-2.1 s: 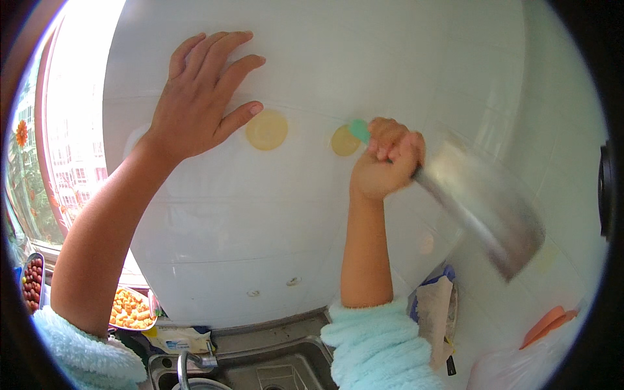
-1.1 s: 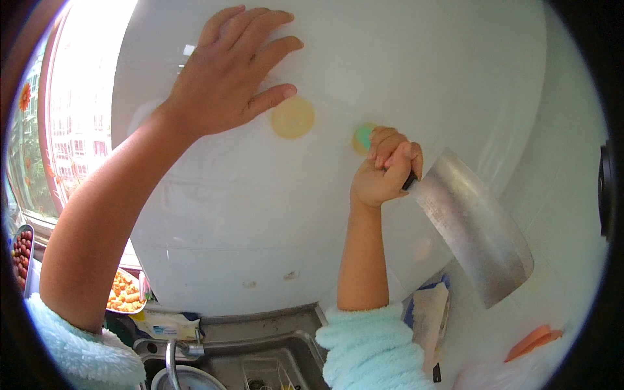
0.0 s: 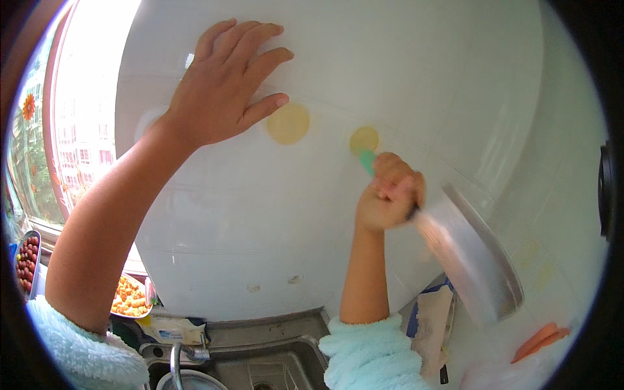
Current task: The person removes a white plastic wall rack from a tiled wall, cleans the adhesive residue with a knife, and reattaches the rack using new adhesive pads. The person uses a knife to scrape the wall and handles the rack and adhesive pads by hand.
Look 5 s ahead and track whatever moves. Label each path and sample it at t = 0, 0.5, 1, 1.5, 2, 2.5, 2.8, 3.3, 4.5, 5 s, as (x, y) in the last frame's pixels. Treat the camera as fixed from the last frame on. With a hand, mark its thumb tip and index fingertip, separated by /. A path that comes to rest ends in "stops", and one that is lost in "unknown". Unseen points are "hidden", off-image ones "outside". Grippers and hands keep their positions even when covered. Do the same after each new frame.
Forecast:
cleaver with green handle: (450, 237) (448, 216) (451, 209) (457, 195) (465, 179) (469, 184) (452, 200) (444, 206) (466, 184) (462, 191)
right hand: (397, 166)/(389, 187) (408, 163)/(399, 184) (415, 155)/(406, 175) (416, 137)/(408, 160) (412, 130)/(405, 155) (404, 131)/(400, 156) (396, 134)/(392, 160) (389, 147)/(384, 171) (418, 146)/(410, 169) (406, 130)/(400, 155)

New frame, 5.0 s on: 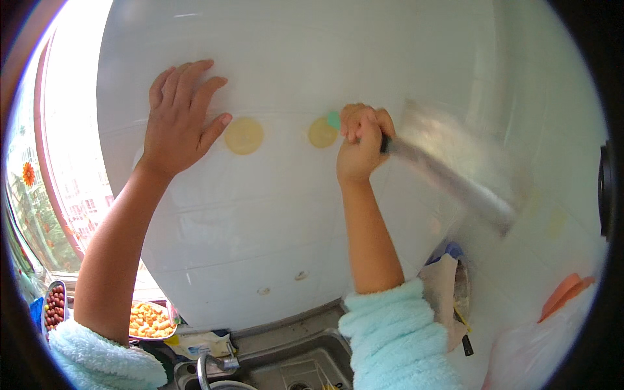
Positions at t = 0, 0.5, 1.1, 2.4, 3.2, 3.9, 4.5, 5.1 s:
cleaver with green handle: (432, 155) (424, 165) (426, 163) (431, 169) (439, 204) (362, 187) (392, 195) (192, 196)
right hand: (358, 110)/(359, 135) (349, 114)/(351, 139) (348, 126)/(348, 151) (372, 135)/(369, 158) (370, 142)/(365, 163) (278, 145)/(285, 168) (290, 137)/(297, 163) (216, 244)/(229, 241)

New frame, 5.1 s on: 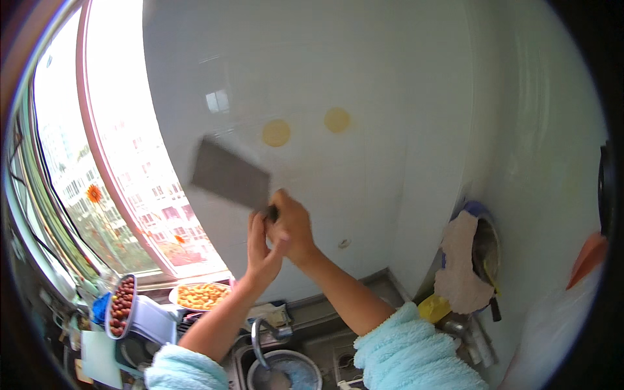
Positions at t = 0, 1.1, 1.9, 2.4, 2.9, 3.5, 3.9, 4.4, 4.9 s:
cleaver with green handle: (244, 181) (183, 135) (200, 145) (201, 157) (212, 159) (378, 211) (364, 200) (379, 183) (379, 172)
left hand: (274, 224)/(272, 209) (235, 104)/(233, 132) (244, 118)/(240, 143) (248, 132)/(245, 156) (260, 133)/(256, 154) (342, 182)/(334, 185) (329, 169)/(313, 177) (343, 152)/(327, 161) (340, 150)/(334, 151)
right hand: (265, 214)/(274, 211) (329, 368)/(326, 367) (334, 367)/(331, 366) (331, 368)/(329, 367) (334, 367)/(332, 367) (351, 369)/(349, 368) (356, 371)/(354, 370) (361, 378)/(359, 377) (365, 378)/(362, 376)

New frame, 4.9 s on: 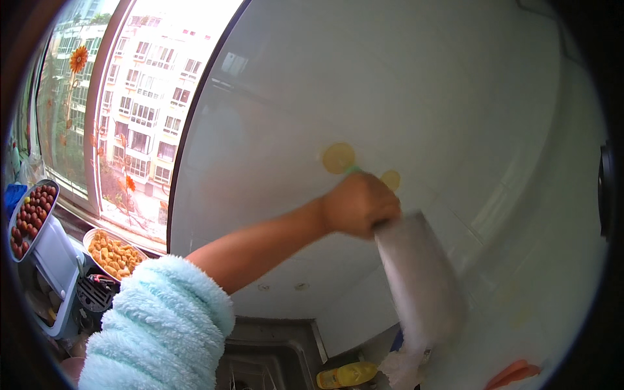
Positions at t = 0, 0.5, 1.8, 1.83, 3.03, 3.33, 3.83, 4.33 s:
cleaver with green handle: (412, 259) (445, 214) (305, 83) (295, 91) (401, 262) (409, 241) (414, 230) (427, 223)
left hand: (385, 217)/(385, 217) (396, 187)/(395, 184) (336, 128)/(318, 146) (332, 136)/(313, 155) (253, 86)/(263, 46) (259, 87)/(265, 43) (259, 87)/(268, 43) (262, 88)/(271, 43)
right hand: outside outside outside outside/(244, 389) (369, 228)/(360, 224) (377, 200)/(368, 202) (377, 192)/(366, 199) (393, 181)/(377, 185)

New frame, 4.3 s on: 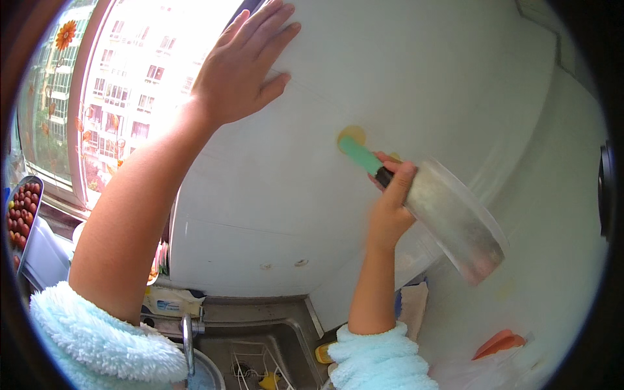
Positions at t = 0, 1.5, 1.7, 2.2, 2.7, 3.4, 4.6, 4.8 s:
cleaver with green handle: (435, 203) (404, 222) (395, 233) (414, 230) (167, 318) (62, 267) (89, 292) (88, 290)
left hand: (284, 66)/(302, 23) (287, 60)/(290, 16) (282, 64)/(301, 21) (293, 56)/(297, 11) (80, 375)/(77, 365) unknown
right hand: (407, 165)/(390, 167) (382, 179)/(372, 178) (371, 188)/(361, 185) (381, 177)/(367, 172) (149, 287)/(157, 289) (83, 273)/(96, 282) (118, 265)/(127, 255) (119, 262)/(126, 251)

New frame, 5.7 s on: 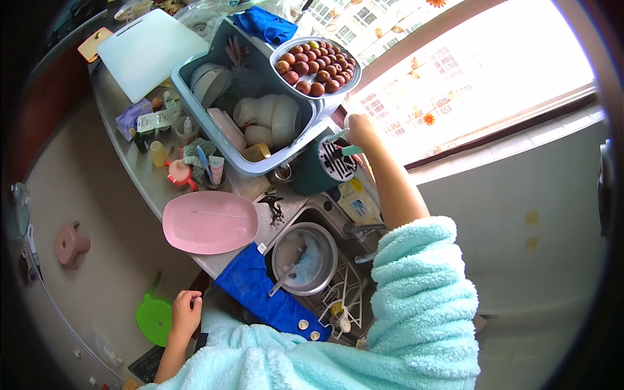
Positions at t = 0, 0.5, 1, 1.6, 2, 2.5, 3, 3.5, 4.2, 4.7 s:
small knife with pale green handle: (334, 137) (334, 134) (332, 135) (328, 135) (353, 128) (424, 245) (490, 230) (507, 200) (494, 209) (492, 217)
left hand: (199, 299)/(198, 296) (201, 297)/(201, 293) (211, 299)/(210, 295) (212, 297)/(211, 293) (211, 294)/(210, 290) (409, 252)/(414, 241) (499, 220)/(497, 214) (522, 195)/(516, 187) (507, 203)/(503, 195) (509, 206)/(500, 205)
right hand: (347, 135)/(349, 128) (364, 124)/(363, 121) (335, 132)/(333, 129) (335, 127)/(334, 126) (377, 107)/(378, 108) (444, 235)/(446, 229) (417, 296)/(414, 292) (366, 284)/(365, 280) stops

